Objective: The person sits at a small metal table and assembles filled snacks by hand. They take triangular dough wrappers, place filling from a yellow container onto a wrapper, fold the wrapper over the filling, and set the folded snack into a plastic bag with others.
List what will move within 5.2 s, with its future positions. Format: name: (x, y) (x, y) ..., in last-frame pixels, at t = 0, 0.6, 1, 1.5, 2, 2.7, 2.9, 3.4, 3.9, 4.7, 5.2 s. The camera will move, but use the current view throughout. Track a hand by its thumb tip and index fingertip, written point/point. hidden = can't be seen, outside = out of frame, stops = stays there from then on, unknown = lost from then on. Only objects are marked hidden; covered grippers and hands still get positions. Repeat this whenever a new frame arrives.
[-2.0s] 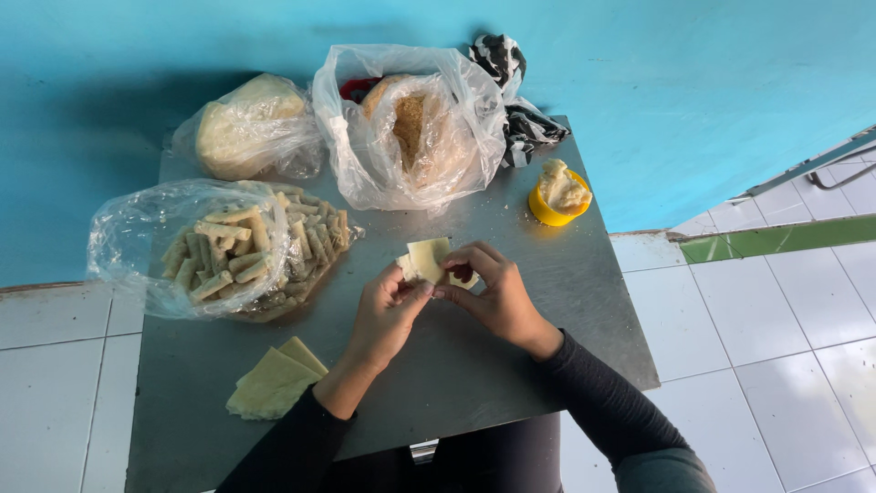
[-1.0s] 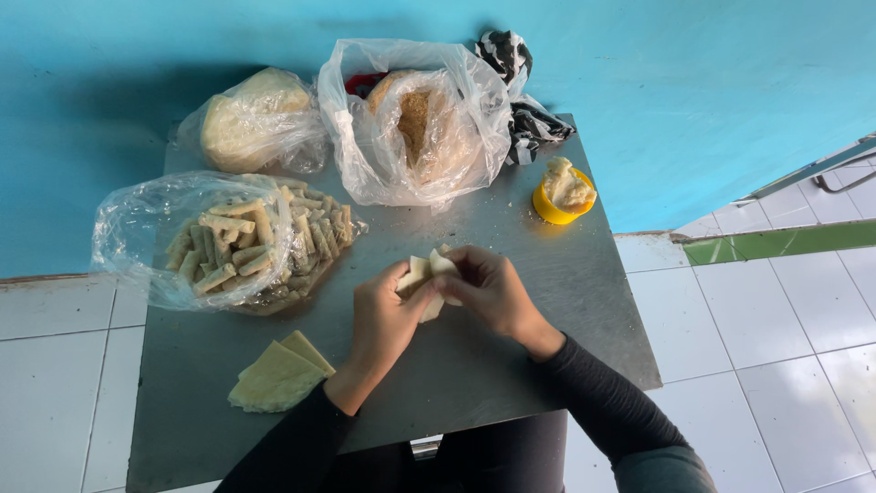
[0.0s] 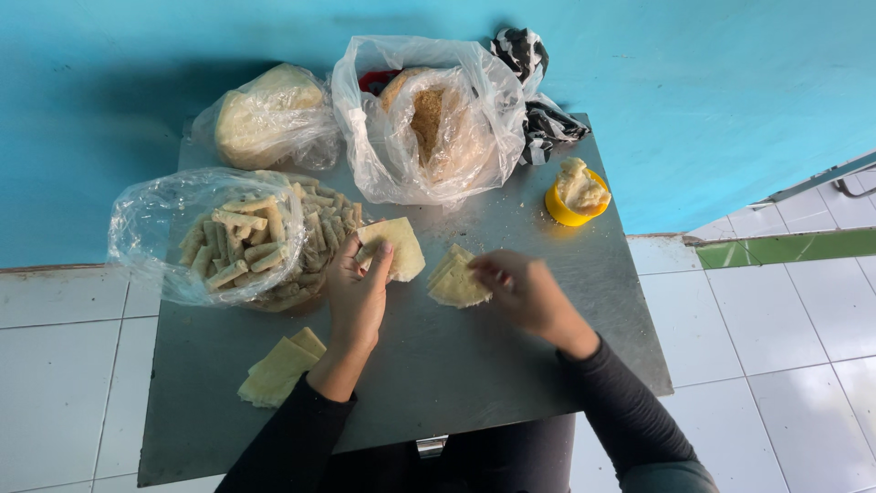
stack of triangular dough wrappers: (393, 248) (398, 249) (399, 252) (396, 252) (394, 256) (353, 267) (366, 278) stops
left hand: (387, 244)/(386, 224) (390, 246)/(391, 227) (403, 245)/(405, 228) (410, 244)/(411, 225) (406, 240)/(408, 227) (430, 271)/(417, 258) (439, 282)/(429, 274) (438, 281)/(433, 281) (438, 288)/(431, 289) (439, 279)/(430, 271) (390, 257)/(394, 248)
right hand: (478, 281)/(474, 267) (465, 257)/(461, 248) (467, 247)/(465, 245) (472, 263)/(469, 244) (454, 285)/(454, 274) (492, 276)/(500, 269) (488, 275)/(499, 271) (494, 275)/(500, 272) (489, 273)/(493, 268) (488, 276)/(495, 267) (488, 269)/(494, 253)

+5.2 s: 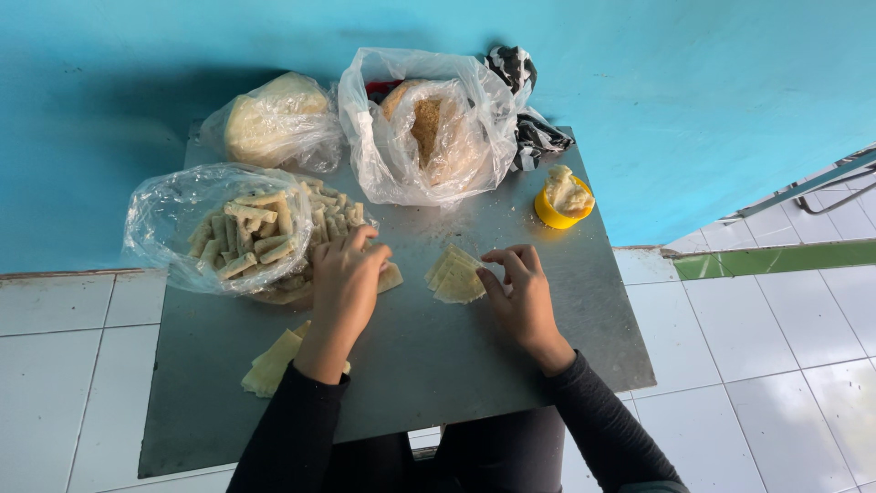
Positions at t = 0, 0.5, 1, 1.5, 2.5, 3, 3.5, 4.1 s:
left hand: (384, 260)/(389, 251) (450, 284)/(442, 279) (454, 285)/(452, 280) (449, 291)/(439, 281) (444, 291)/(438, 276) (438, 295)/(435, 273) (444, 286)/(434, 276) (444, 284)/(437, 275)
right hand: (480, 272)/(485, 256) (474, 278)/(467, 280) (479, 274)/(474, 273) (475, 280)/(474, 268) (468, 286)/(474, 272) (463, 288)/(469, 280) (545, 222)/(561, 174) (546, 220)/(555, 201)

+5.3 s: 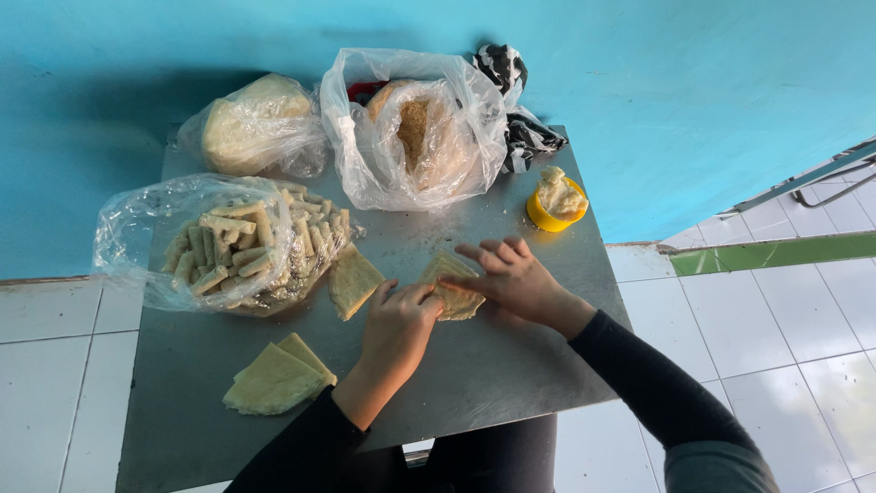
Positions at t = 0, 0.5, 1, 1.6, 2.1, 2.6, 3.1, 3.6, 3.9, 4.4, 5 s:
left hand: (432, 309)/(436, 305) (431, 310)/(435, 307) (434, 306)/(435, 305) (434, 308)/(439, 305) (435, 307)/(438, 306) (439, 307)/(426, 300) (444, 302)/(430, 299) (446, 291)/(442, 283) stops
right hand: (478, 291)/(439, 279) (537, 212)/(513, 180) (556, 226)/(552, 208) (470, 275)/(442, 257) (474, 258)/(440, 240) (500, 305)/(458, 295) (426, 198)/(417, 164) (429, 166)/(408, 149) (422, 207)/(406, 162) (424, 164)/(414, 147) (434, 139)/(435, 141)

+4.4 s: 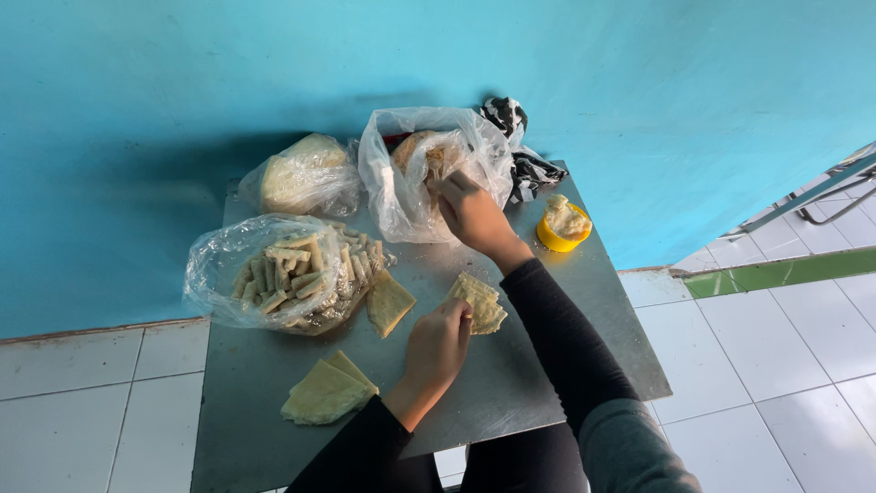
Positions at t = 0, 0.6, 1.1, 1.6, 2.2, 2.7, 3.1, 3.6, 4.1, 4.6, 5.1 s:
triangular dough wrapper: (480, 311) (478, 311) (476, 310) (474, 311) (472, 313) (473, 314) (475, 311) (478, 315) (470, 318) (467, 311) (463, 302)
small clear plastic spoon: hidden (443, 192) (443, 188) (474, 204) (491, 314) (506, 321) (440, 180) hidden hidden hidden hidden
left hand: (470, 317)/(467, 313) (469, 319)/(461, 312) (465, 319)/(456, 308) (460, 316)/(452, 307) (456, 317)/(449, 302) (457, 318)/(450, 304) (451, 311)/(455, 305) (468, 321)/(461, 317) (464, 337)/(463, 324) (466, 316)/(458, 316) (458, 306)/(454, 305)
right hand: (441, 201)/(431, 187) (449, 179)/(449, 181) (466, 174)/(458, 177) (517, 194)/(503, 197) (522, 308)/(510, 307) (537, 337)/(528, 331) (459, 190)/(450, 173) (499, 318)/(503, 308) (483, 326)/(483, 308) (472, 326)/(471, 316) (472, 300)/(471, 294)

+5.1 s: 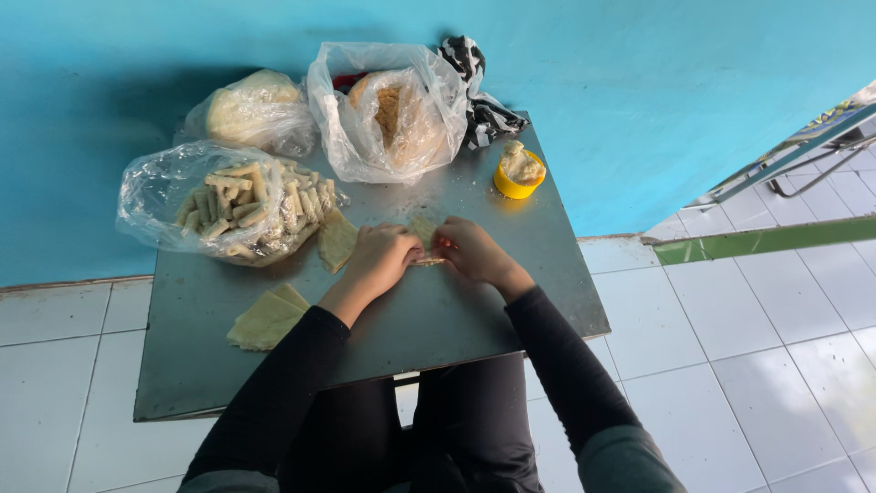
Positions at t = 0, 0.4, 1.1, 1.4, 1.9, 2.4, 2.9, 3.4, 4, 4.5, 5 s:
triangular dough wrapper: (427, 253) (425, 251) (423, 248) (424, 250) (423, 241) (403, 225) hidden hidden hidden hidden hidden
small clear plastic spoon: hidden hidden hidden hidden hidden hidden hidden hidden hidden (419, 137) (456, 248)
left hand: (421, 257)/(418, 257) (424, 254)/(411, 250) (419, 248)/(411, 245) (419, 255)/(413, 252) (411, 237)/(402, 229) (407, 227)/(393, 223) (248, 194)/(228, 194) (429, 264)/(402, 255) (421, 255)/(414, 249) (415, 259)/(408, 248) (417, 259)/(408, 245)
right hand: (436, 252)/(435, 246) (431, 250)/(438, 247) (433, 246)/(440, 240) (437, 251)/(435, 244) (427, 236)/(443, 229) (452, 220)/(459, 215) (448, 205)/(451, 199) (398, 177)/(393, 158) (405, 115)/(405, 114) (458, 115)/(445, 120) (497, 240)/(483, 243)

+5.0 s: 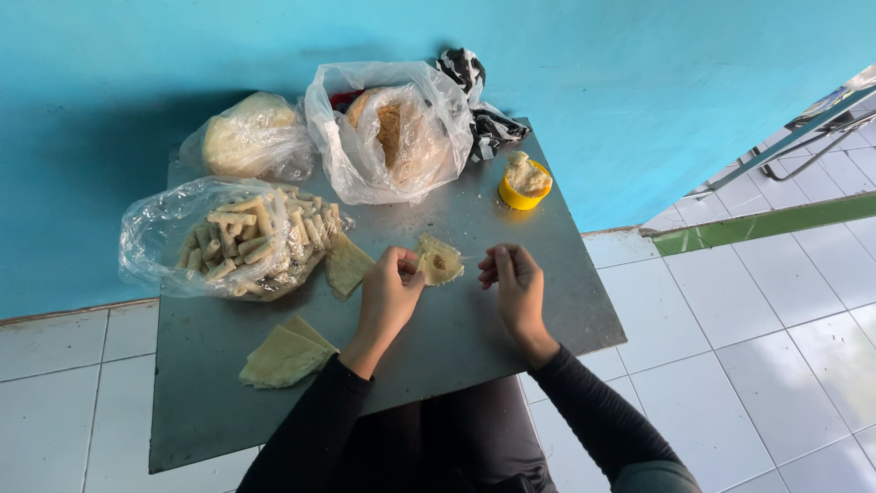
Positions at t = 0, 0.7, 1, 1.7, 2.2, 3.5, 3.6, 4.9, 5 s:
triangular dough wrapper: (439, 266) (440, 266) (442, 265) (444, 267) (434, 270) (426, 254) (424, 251) (388, 211) hidden
small clear plastic spoon: (461, 259) (462, 286) hidden hidden hidden hidden hidden hidden hidden
left hand: (423, 273)/(413, 258) (421, 268)/(411, 254) (420, 260)/(416, 253) (430, 274)/(424, 271) (429, 285)/(428, 276) (422, 254)/(410, 252) (420, 251)/(416, 248) (388, 219)/(372, 225) (279, 229)/(285, 221)
right hand: (503, 249)/(489, 253) (474, 314)/(469, 300) (476, 190)/(466, 185) (462, 272)/(467, 266) (445, 282)/(440, 268) (434, 252)/(441, 249) (430, 247)/(439, 239) (465, 200)/(474, 199) (465, 202)/(470, 199)

